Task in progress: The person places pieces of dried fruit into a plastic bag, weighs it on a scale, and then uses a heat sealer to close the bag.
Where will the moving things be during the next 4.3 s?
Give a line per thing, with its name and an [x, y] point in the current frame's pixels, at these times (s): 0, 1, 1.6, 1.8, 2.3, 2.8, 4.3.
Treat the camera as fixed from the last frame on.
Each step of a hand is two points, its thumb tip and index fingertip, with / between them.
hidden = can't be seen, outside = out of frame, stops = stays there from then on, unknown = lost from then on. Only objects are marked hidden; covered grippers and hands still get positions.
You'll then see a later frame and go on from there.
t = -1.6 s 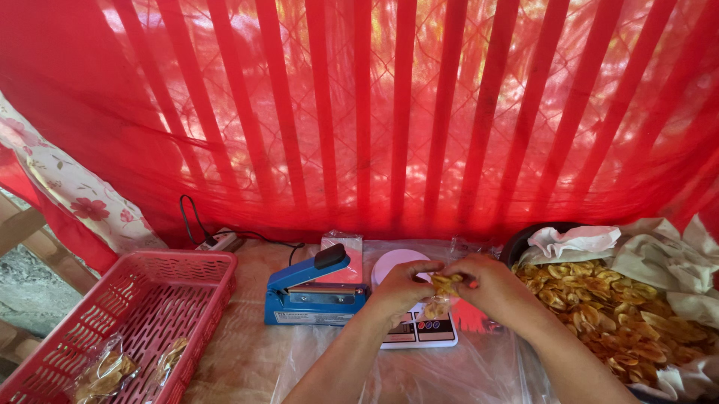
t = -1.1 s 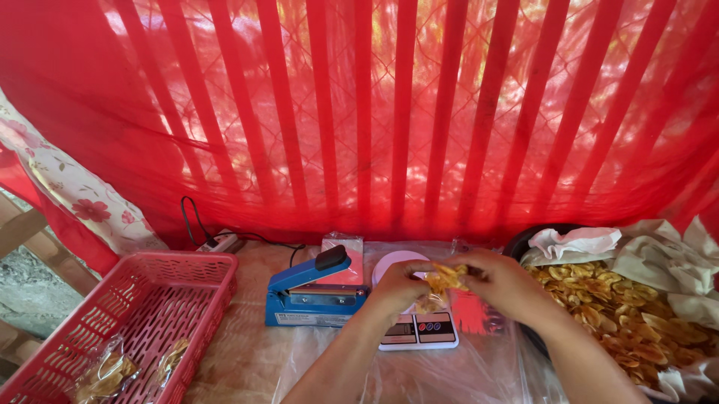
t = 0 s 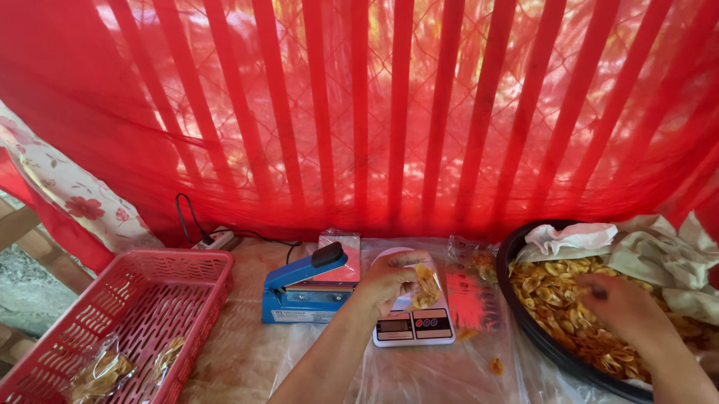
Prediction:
clear plastic bag of banana chips: [425, 288] [424, 302] [431, 306] [429, 305] [431, 287] [427, 259] [411, 278]
yellow banana chip: [466, 333] [457, 352] [427, 285] [426, 284] hidden hidden hidden
left hand: [416, 275]/[425, 257] [418, 291]/[429, 269] [424, 293]/[434, 274] [422, 287]/[433, 269] [407, 274]/[419, 266] [410, 253]/[422, 238] [393, 306]/[404, 290]
right hand: [575, 296]/[579, 272] [468, 363]/[457, 349] [438, 287]/[431, 270] [444, 290]/[437, 273] [455, 283]/[445, 276] [445, 277]/[436, 263] [459, 310]/[456, 291]

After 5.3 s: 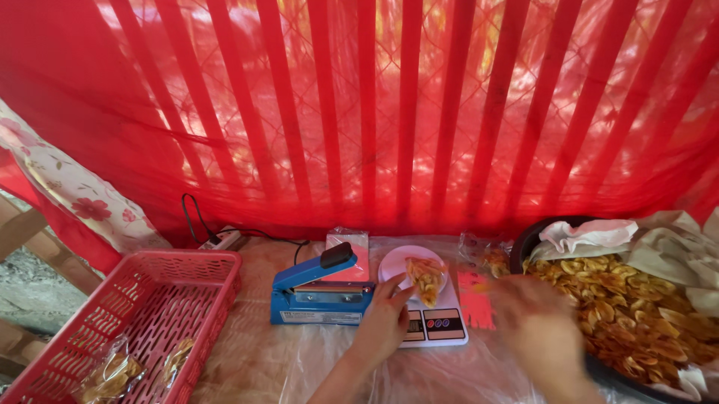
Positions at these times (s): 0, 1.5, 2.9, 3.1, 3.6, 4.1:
clear plastic bag of banana chips: [426, 279] [449, 297] [429, 307] [432, 312] [428, 326] [424, 318]
left hand: [402, 311]/[413, 289] [424, 292]/[421, 288] [415, 289]/[425, 289] [417, 293]/[421, 295] [423, 302]/[416, 304] [401, 289]/[402, 297]
right hand: [501, 314]/[496, 293] [467, 299]/[460, 282] [451, 293]/[444, 288] [451, 296]/[445, 292] [449, 291]/[440, 293] [445, 293]/[438, 286]

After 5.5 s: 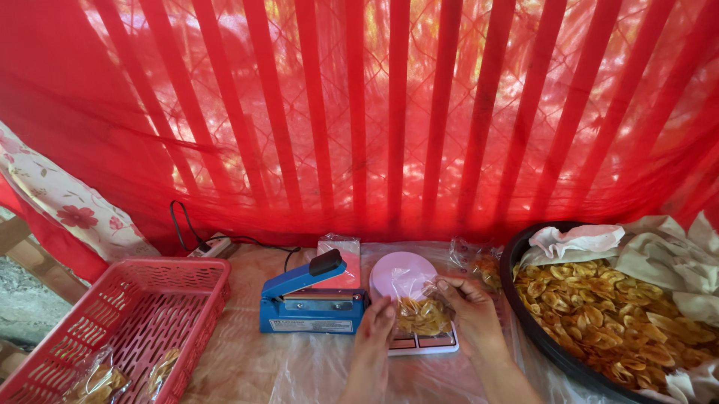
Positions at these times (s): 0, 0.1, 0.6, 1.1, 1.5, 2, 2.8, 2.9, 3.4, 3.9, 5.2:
clear plastic bag of banana chips: [420, 311] [417, 309] [418, 294] [409, 291] [411, 297] [415, 299] [434, 293] [432, 294] [431, 294] [413, 311] [370, 267]
left hand: [386, 316]/[388, 308] [395, 296]/[396, 294] [394, 281]/[398, 280] [383, 273]/[386, 279] [391, 277]/[396, 280] [394, 279]/[399, 282] [411, 303]/[412, 297] [408, 300]/[408, 297] [394, 311]/[396, 309] [396, 284]/[399, 286] [323, 308]/[329, 305]
right hand: [446, 285]/[439, 282] [442, 283]/[434, 280] [439, 282]/[433, 283] [438, 300]/[435, 299] [441, 298]/[436, 293] [441, 284]/[434, 281] [460, 284]/[458, 277] [462, 287]/[460, 280] [463, 280]/[461, 278] [444, 288]/[435, 284] [371, 255]/[366, 248]

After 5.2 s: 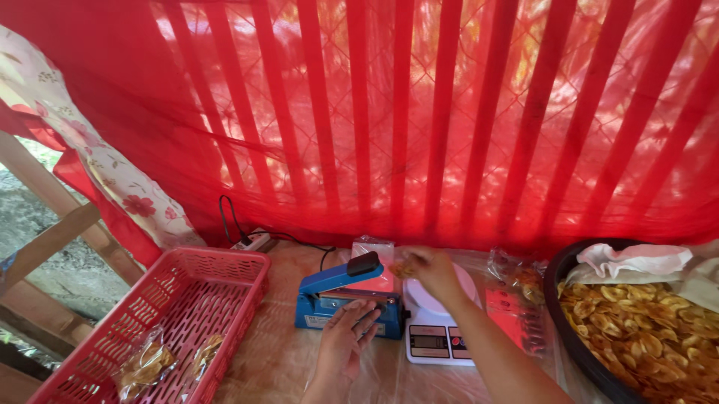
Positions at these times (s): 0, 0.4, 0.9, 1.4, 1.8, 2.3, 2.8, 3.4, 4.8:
clear plastic bag of banana chips: [402, 269] [357, 291] [357, 289] [357, 291] [351, 292] [346, 292] [344, 291] [348, 291] [356, 288]
left hand: [354, 307]/[359, 304] [336, 313]/[335, 305] [345, 302]/[350, 303] [346, 303]/[351, 305] [345, 307]/[351, 307] [332, 303]/[336, 309] [324, 302]/[329, 307] [324, 303]/[328, 308] [346, 305]/[335, 298]
right hand: [404, 257]/[399, 250] [375, 303]/[356, 294] [380, 303]/[365, 295] [383, 295]/[367, 282] [359, 304]/[341, 283] [353, 311]/[333, 292] [349, 310]/[332, 287] [370, 307]/[359, 293] [396, 293]/[384, 283]

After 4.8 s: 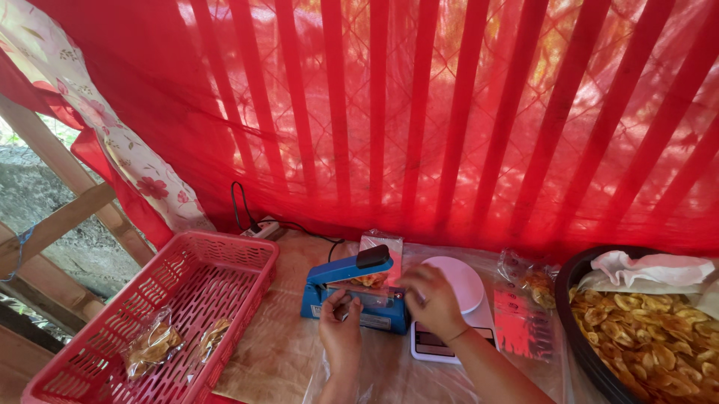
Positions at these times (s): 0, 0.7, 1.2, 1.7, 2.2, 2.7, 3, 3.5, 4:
right hand: [408, 292]/[396, 282] [387, 313]/[386, 289] [393, 317]/[379, 299] [393, 313]/[380, 299] [392, 311]/[380, 295] [370, 298]/[342, 279] [362, 290]/[337, 280] [376, 298]/[355, 270] [402, 256]/[398, 225]

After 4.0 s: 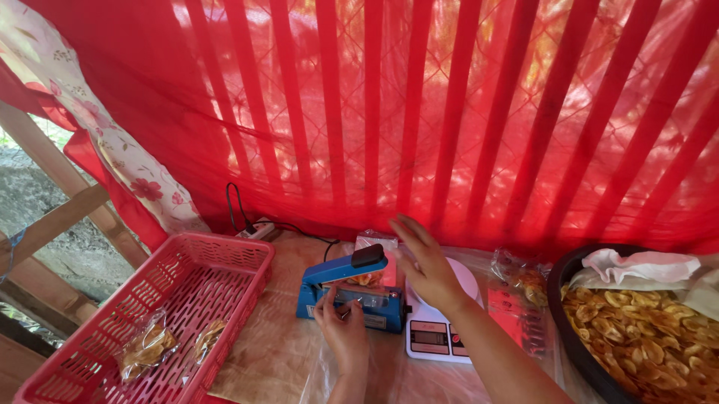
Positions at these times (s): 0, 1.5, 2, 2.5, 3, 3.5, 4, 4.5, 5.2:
left hand: [355, 302]/[335, 285] [354, 299]/[358, 303] [366, 303]/[369, 307] [357, 299]/[362, 310] [355, 299]/[358, 305] [357, 298]/[360, 303] [358, 295]/[361, 301] [363, 294]/[369, 297] [364, 295]/[368, 298]
right hand: [397, 254]/[393, 224] [386, 286]/[375, 270] [388, 286]/[377, 271] [387, 286]/[376, 269] [386, 291]/[375, 269] [378, 278]/[364, 263] [374, 274]/[361, 262] [387, 290]/[374, 273] [382, 281]/[371, 268]

